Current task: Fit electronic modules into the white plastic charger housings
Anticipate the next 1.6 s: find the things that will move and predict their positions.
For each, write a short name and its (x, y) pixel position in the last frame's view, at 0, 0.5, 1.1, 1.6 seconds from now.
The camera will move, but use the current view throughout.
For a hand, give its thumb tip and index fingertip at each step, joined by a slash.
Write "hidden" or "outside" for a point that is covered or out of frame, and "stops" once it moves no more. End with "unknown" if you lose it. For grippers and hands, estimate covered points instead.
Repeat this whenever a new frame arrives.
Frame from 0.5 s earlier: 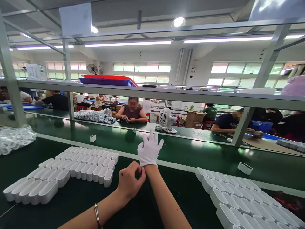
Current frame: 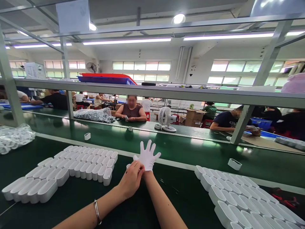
left hand: (142, 167)/(144, 173) (143, 169)/(149, 165) (143, 171)/(146, 176) (133, 171)/(135, 159)

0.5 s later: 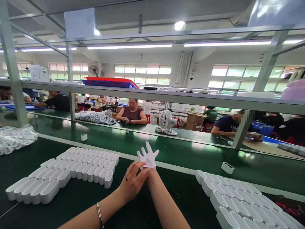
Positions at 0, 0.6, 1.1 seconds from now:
left hand: (145, 172)/(150, 168) (145, 174)/(148, 179) (134, 173)/(136, 162)

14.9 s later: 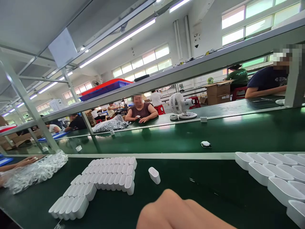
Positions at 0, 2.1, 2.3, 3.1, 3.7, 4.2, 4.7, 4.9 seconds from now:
white plastic charger housing: (154, 175) (154, 175) (154, 175) (154, 175) (158, 177) (157, 181) (158, 184) (163, 189)
small electronic module: (206, 144) (206, 144) (206, 144) (206, 144) (191, 172) (176, 200) (176, 201) (179, 202)

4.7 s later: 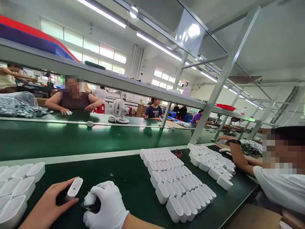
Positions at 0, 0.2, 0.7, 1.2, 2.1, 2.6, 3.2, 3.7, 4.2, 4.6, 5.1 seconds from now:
white plastic charger housing: (73, 190) (79, 192) (85, 196) (82, 198) (86, 206) (93, 196) (89, 214) (90, 215) (83, 207) (82, 206) (81, 204)
small electronic module: (89, 200) (83, 205) (56, 207) (52, 207) (58, 212) (68, 202) (53, 224) (57, 217) (67, 209) (61, 209) (63, 205)
black tweezers: (117, 177) (117, 177) (117, 177) (117, 177) (117, 177) (117, 177) (117, 177) (117, 177) (115, 176) (106, 180) (100, 186)
left hand: (77, 195)/(77, 180) (78, 198)/(81, 180) (75, 202)/(89, 183) (73, 196)/(84, 183) (79, 203)/(89, 189) (89, 208)/(93, 192) (87, 228)/outside (87, 224)/(83, 228) (84, 213)/(89, 198) (86, 209)/(88, 204) (86, 209)/(89, 202)
right hand: (89, 212)/(90, 201) (88, 208)/(91, 200) (92, 201)/(93, 192) (93, 203)/(92, 194) (85, 212)/(93, 177) (85, 203)/(94, 192) outside outside (121, 172)/(120, 176) (112, 179)/(107, 184) (106, 185)/(100, 191)

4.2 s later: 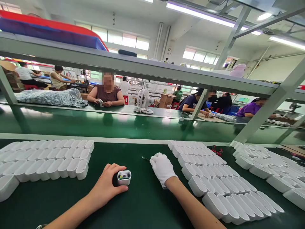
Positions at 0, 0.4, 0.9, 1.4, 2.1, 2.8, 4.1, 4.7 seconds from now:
white plastic charger housing: (124, 178) (123, 177) (123, 175) (125, 177) (125, 177) (121, 179) (129, 134) (129, 134)
black tweezers: (148, 160) (142, 162) (137, 165) (132, 170) (142, 160) (159, 167) stops
left hand: (125, 183)/(128, 173) (127, 181)/(127, 177) (127, 181)/(128, 176) (128, 182)/(128, 179) (127, 183)/(129, 179) (126, 181)/(126, 162) (115, 176)/(117, 178) (111, 166)/(114, 169)
right hand: (152, 158)/(151, 162) (145, 163)/(141, 165) (140, 166)/(136, 170) (138, 167)/(133, 170) (146, 159)/(142, 164) (124, 175)/(117, 171) (122, 175)/(115, 170) (129, 166)/(126, 171)

